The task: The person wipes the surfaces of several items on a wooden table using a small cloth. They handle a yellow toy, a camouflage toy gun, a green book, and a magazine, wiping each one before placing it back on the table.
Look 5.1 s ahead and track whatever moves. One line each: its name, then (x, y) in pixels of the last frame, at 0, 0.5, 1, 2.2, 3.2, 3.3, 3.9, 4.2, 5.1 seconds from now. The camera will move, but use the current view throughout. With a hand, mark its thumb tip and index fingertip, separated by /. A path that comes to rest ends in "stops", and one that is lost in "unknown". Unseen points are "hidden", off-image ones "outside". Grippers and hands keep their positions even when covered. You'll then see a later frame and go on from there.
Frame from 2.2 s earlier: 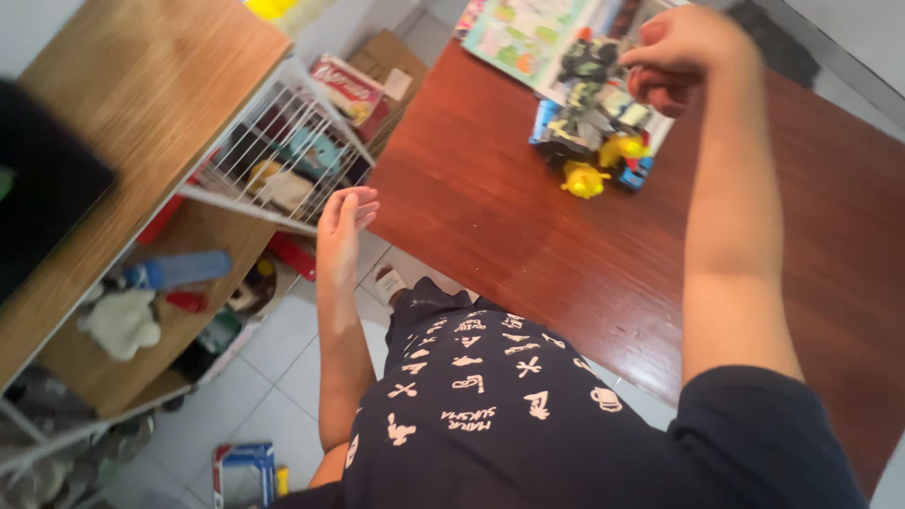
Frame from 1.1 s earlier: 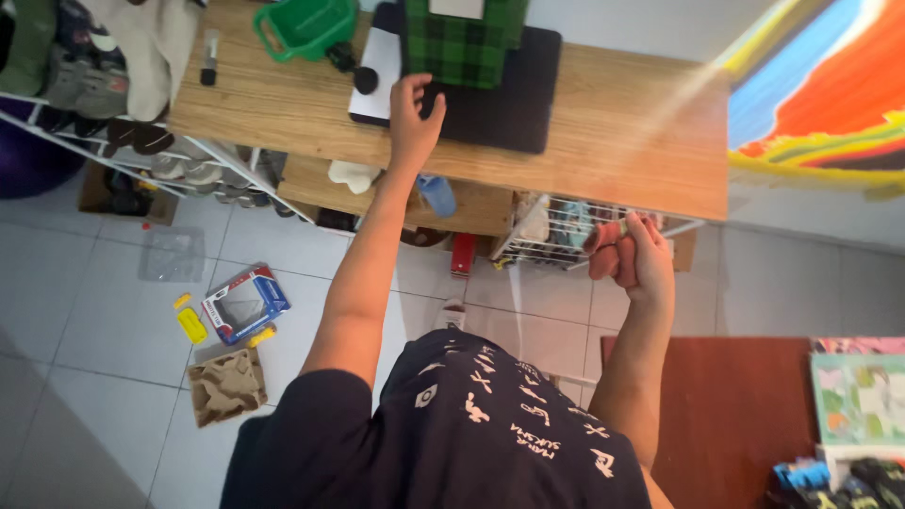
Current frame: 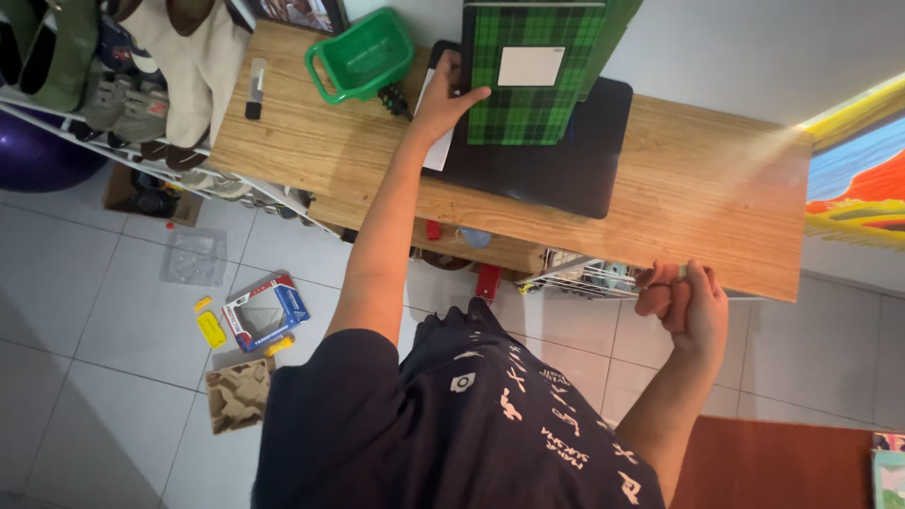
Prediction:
small reddish cloth: (665, 296) (682, 280) (685, 303) (697, 302) (565, 216) (539, 207) (532, 172) (522, 236) (588, 181)
green plaid notebook: (527, 73) (546, 101) (550, 70) (526, 75) (578, 140) (587, 150) (565, 189) (562, 184) (562, 240)
left hand: (487, 91)/(470, 66) (504, 102)/(490, 64) (513, 69)/(493, 47) (487, 84)/(472, 65) (519, 146)/(551, 141) (525, 156)/(553, 154) (497, 191)/(537, 179) (492, 190)/(534, 207) (516, 232)/(533, 224)
right hand: (697, 262)/(669, 270) (720, 245)/(705, 247) (726, 274)/(698, 277) (741, 274)/(707, 270) (557, 232)/(570, 195) (515, 240)/(544, 195) (525, 211)/(526, 175) (516, 279)/(510, 251) (559, 216)/(564, 185)

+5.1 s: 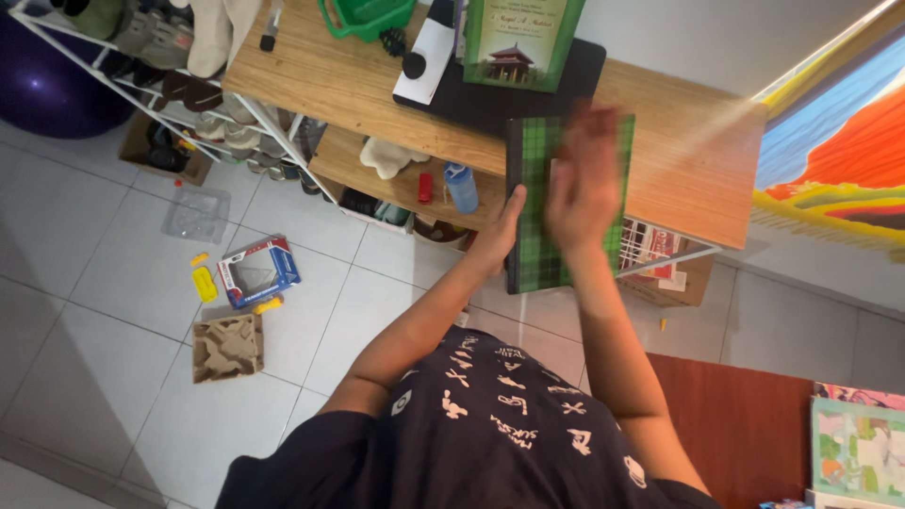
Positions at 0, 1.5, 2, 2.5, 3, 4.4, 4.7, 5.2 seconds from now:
small reddish cloth: (591, 134) (596, 236) (588, 197) (637, 158) (610, 156) (650, 312) (645, 401) (681, 428)
green plaid notebook: (563, 202) (573, 166) (566, 185) (562, 207) (582, 227) (601, 226) (645, 232) (707, 346)
left hand: (518, 191)/(535, 188) (567, 200)/(551, 158) (518, 186)/(548, 189) (538, 185)/(550, 196) (567, 227)/(573, 220) (592, 214)/(600, 201) (641, 223)/(644, 213) (732, 377)/(739, 339)
right hand: (560, 170)/(568, 137) (578, 233)/(592, 218) (566, 227)/(575, 189) (617, 166)/(631, 131) (622, 129)/(619, 128) (677, 298)/(656, 304) (671, 381)/(660, 374) (670, 411)/(725, 415)

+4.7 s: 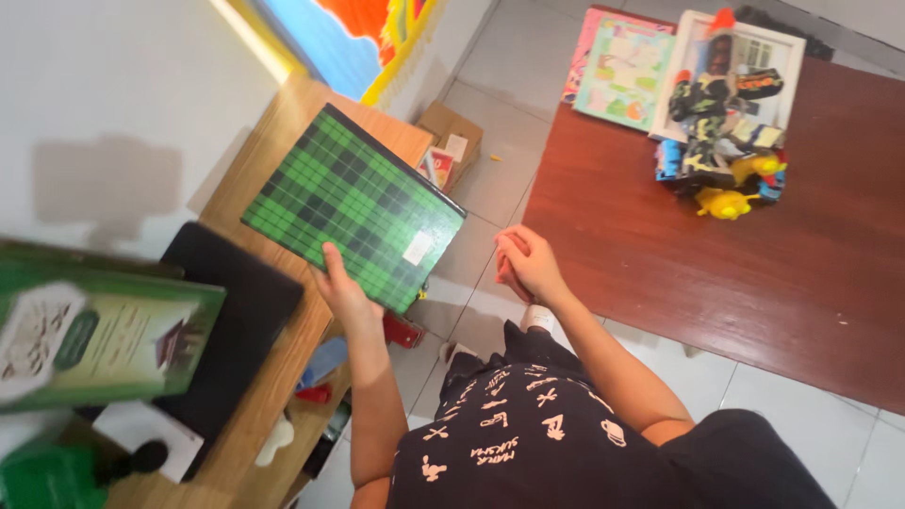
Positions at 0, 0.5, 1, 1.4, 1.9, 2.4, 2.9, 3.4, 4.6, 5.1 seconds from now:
small reddish cloth: (511, 266) (541, 235) (622, 165) (624, 128) (642, 118) (607, 148) (555, 161) (520, 235) (306, 357) (275, 374)
green plaid notebook: (355, 208) (477, 169) (594, 84) (611, 73) (604, 51) stops
left hand: (327, 246)/(323, 229) (498, 181)/(465, 160) (587, 176)/(589, 152) (555, 173)/(558, 166) (574, 165)/(576, 156) (585, 139)/(569, 126) (515, 187)/(499, 182) (503, 243)/(496, 212) (306, 368)/(284, 346) (251, 405)/(216, 370)
right hand: (494, 239)/(489, 242) (526, 240)/(533, 194) (635, 129)/(625, 143) (640, 95)/(626, 112) (657, 97)/(651, 110) (643, 99)/(590, 114) (587, 162)/(574, 138) (525, 209)/(514, 204) (326, 336)/(291, 329) (270, 366)/(271, 361)

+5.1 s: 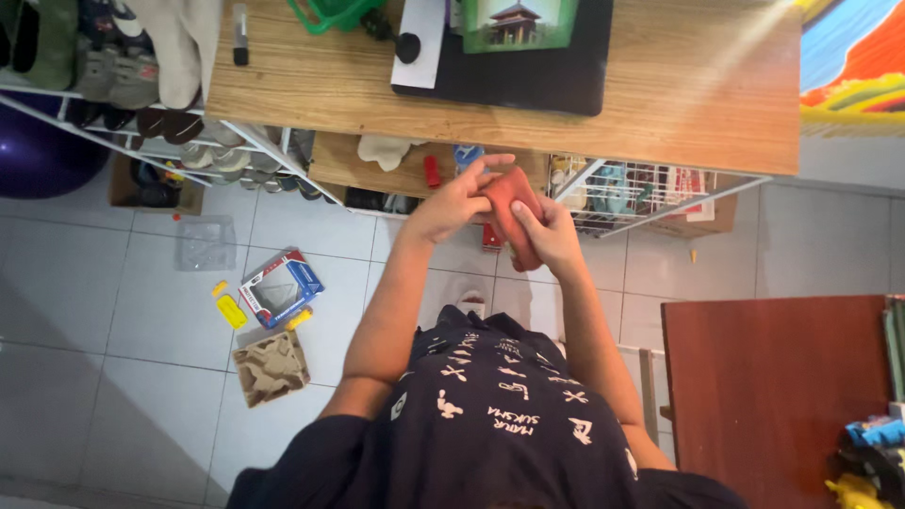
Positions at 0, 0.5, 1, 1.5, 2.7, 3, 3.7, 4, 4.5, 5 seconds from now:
small reddish cloth: (515, 212) (620, 217) (631, 236) (588, 196) (665, 274) (746, 327) (825, 408) (848, 433) (815, 426) (854, 459)
black toy traffic light: (389, 34) (389, 34) (397, 17) (446, 60) (748, 293) (820, 345) outside outside (902, 458) (878, 432)
left hand: (487, 206)/(509, 162) (410, 24)/(414, 40) (407, 15)/(400, 30) (436, 84)/(449, 86) (660, 281)/(645, 256) (703, 331)/(699, 317) (776, 396)/(778, 393) (806, 439)/(796, 431) (771, 385)/(798, 432) (774, 399)/(781, 399)
right hand: (518, 203)/(513, 199) (628, 207)/(626, 207) (641, 224)/(637, 227) (596, 190)/(590, 180) (677, 284)/(687, 270) (760, 330)/(757, 315) (835, 417)/(842, 405) (861, 443)/(851, 423) (823, 441)/(818, 430) (866, 458)/(864, 442)

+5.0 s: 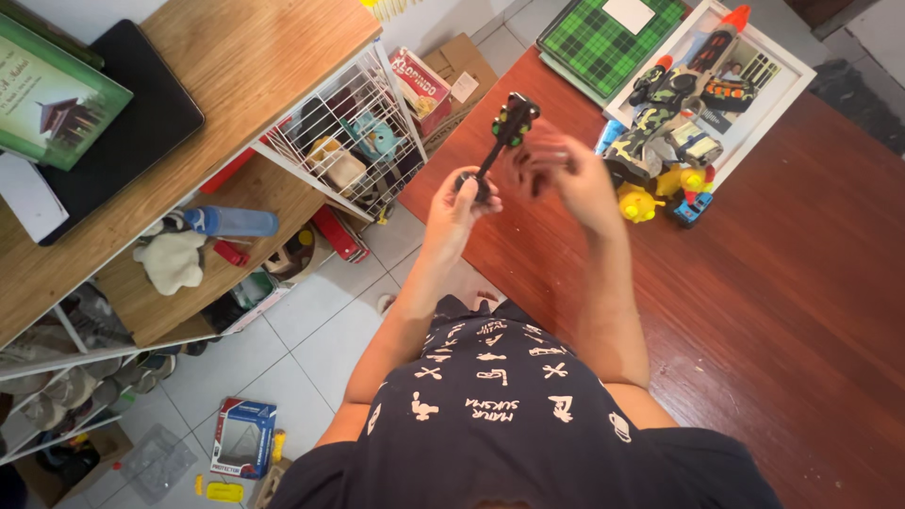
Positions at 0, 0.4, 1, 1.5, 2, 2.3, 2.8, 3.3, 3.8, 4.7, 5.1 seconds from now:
small reddish cloth: (542, 167) (591, 132) (582, 154) (579, 155) (557, 149) (568, 146) (594, 145) (570, 139) (587, 134) (534, 167) (541, 199)
black toy traffic light: (501, 141) (526, 152) (545, 197) (549, 192) (535, 184) (547, 184) (546, 177) (546, 155) (502, 157) (468, 157) (425, 147)
left hand: (471, 181)/(483, 174) (497, 184)/(496, 170) (553, 206)/(552, 204) (546, 210)/(549, 218) (516, 193)/(531, 210) (535, 196)/(553, 212) (536, 190)/(547, 206) (544, 189)/(552, 203) (504, 166)/(519, 173) (484, 158)/(502, 151) (441, 151)/(453, 154)
right hand: (544, 158)/(534, 149) (607, 154)/(596, 125) (585, 142)/(582, 147) (615, 133)/(604, 135) (614, 156)/(535, 142) (608, 137)/(554, 161) (603, 127)/(576, 135) (590, 134)/(572, 138) (622, 117)/(610, 120) (541, 163)/(525, 165) (532, 177)/(529, 188)

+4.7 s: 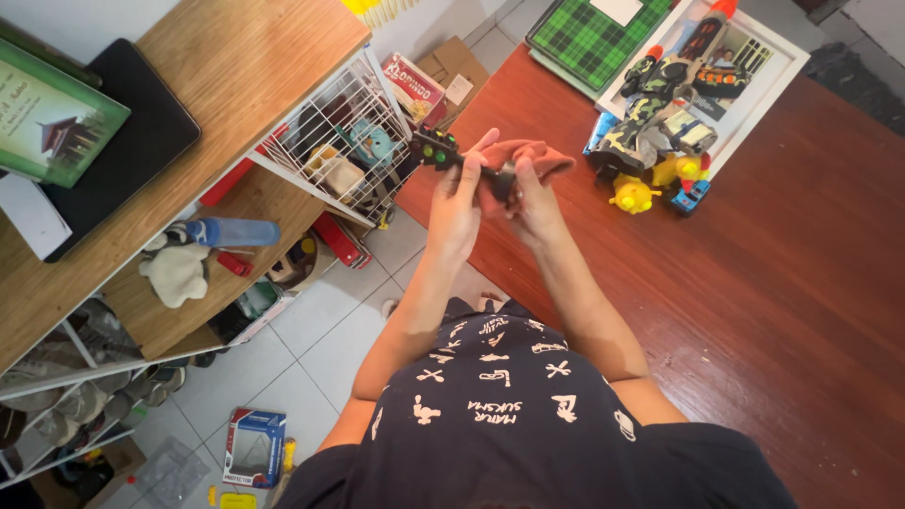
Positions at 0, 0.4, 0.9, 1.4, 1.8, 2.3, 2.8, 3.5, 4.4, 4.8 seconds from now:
small reddish cloth: (523, 167) (532, 199) (548, 204) (612, 97) (619, 78) (623, 82) (568, 99) (265, 182) (280, 126) (253, 114)
black toy traffic light: (457, 160) (414, 152) (509, 215) (590, 107) (603, 99) (587, 111) stops
green book with mosque picture: (48, 117) (48, 117) (48, 117) (48, 117) (48, 117) (48, 117) (48, 117) (48, 117) (12, 113) (56, 124)
left hand: (471, 160)/(489, 152) (428, 155)/(441, 157) (502, 234)/(495, 233) (475, 215)/(468, 197) (449, 220)/(445, 207) (441, 226)/(437, 213) (378, 236)/(376, 226) (127, 268)/(124, 266) outside outside/(5, 154)
right hand: (529, 162)/(514, 165) (522, 176)/(521, 188) (522, 219)/(523, 197) (587, 107)/(613, 93) (602, 86)/(625, 78) (609, 98)/(626, 83) (543, 93)/(557, 58) (238, 173)/(228, 150) (257, 107)/(260, 86) (228, 79)/(232, 57)

